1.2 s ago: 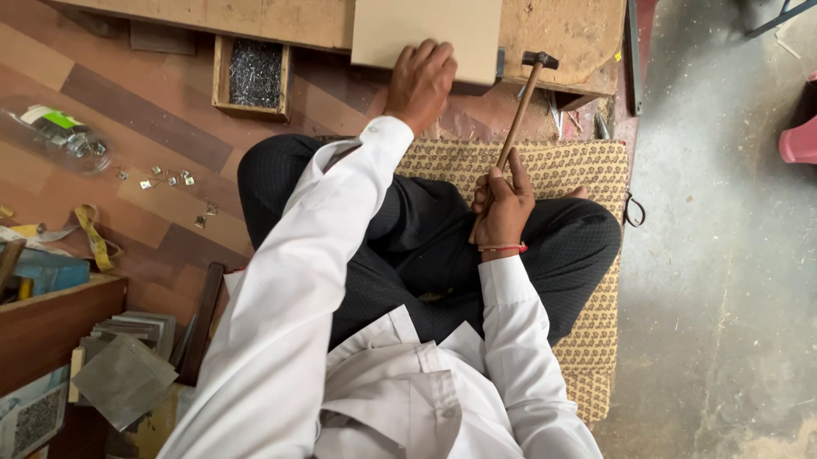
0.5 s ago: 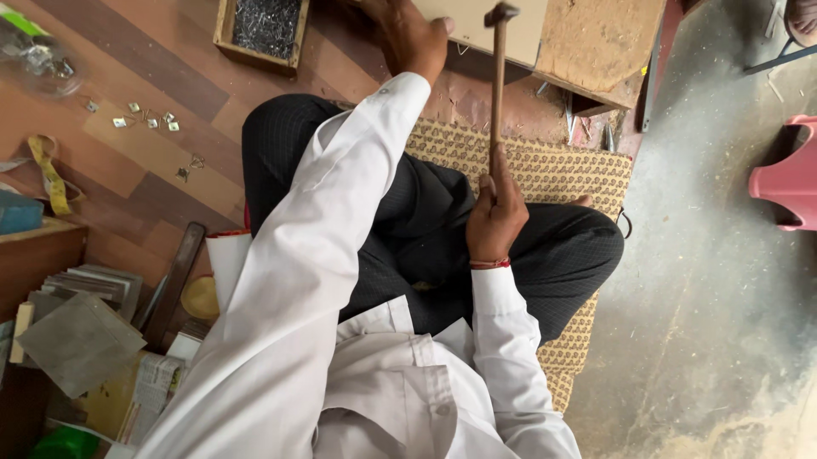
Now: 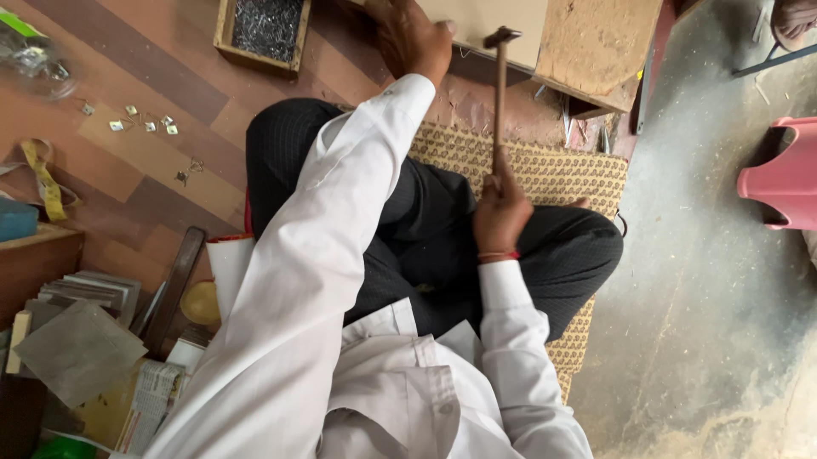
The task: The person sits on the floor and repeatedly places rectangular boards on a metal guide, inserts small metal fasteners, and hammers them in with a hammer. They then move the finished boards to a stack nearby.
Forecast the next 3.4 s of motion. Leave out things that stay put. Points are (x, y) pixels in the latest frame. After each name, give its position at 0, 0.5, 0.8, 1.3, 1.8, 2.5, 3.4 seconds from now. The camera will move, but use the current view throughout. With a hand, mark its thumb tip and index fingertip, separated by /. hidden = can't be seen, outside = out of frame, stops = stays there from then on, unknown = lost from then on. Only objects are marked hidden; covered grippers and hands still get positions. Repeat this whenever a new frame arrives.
wooden-handled hammer: (499, 117) (492, 135) (489, 115) (552, 123) (537, 129) stops
beige rectangular board: (483, 20) (483, 19) (483, 18) (473, 8) outside outside hidden
right hand: (490, 180)/(503, 150) (497, 179)/(510, 150) (487, 178)/(496, 146) (531, 162)/(547, 131) (535, 144)/(557, 135) (614, 155)/(620, 138) (610, 166)/(613, 148)

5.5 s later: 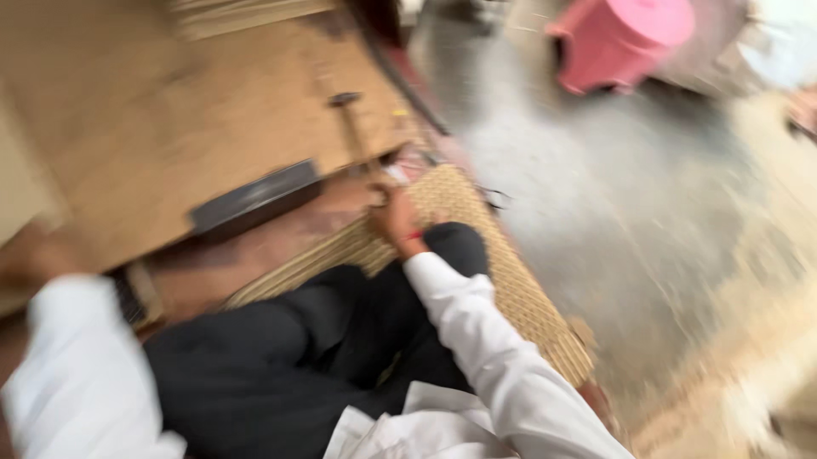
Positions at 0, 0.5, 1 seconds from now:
beige rectangular board: (20, 179) (111, 155) (188, 135)
left hand: (66, 210)/(31, 210) (130, 190)/(109, 189) (116, 219)/(107, 209)
right hand: (372, 206)/(372, 183) (362, 199)/(375, 179) (376, 164)/(357, 159)

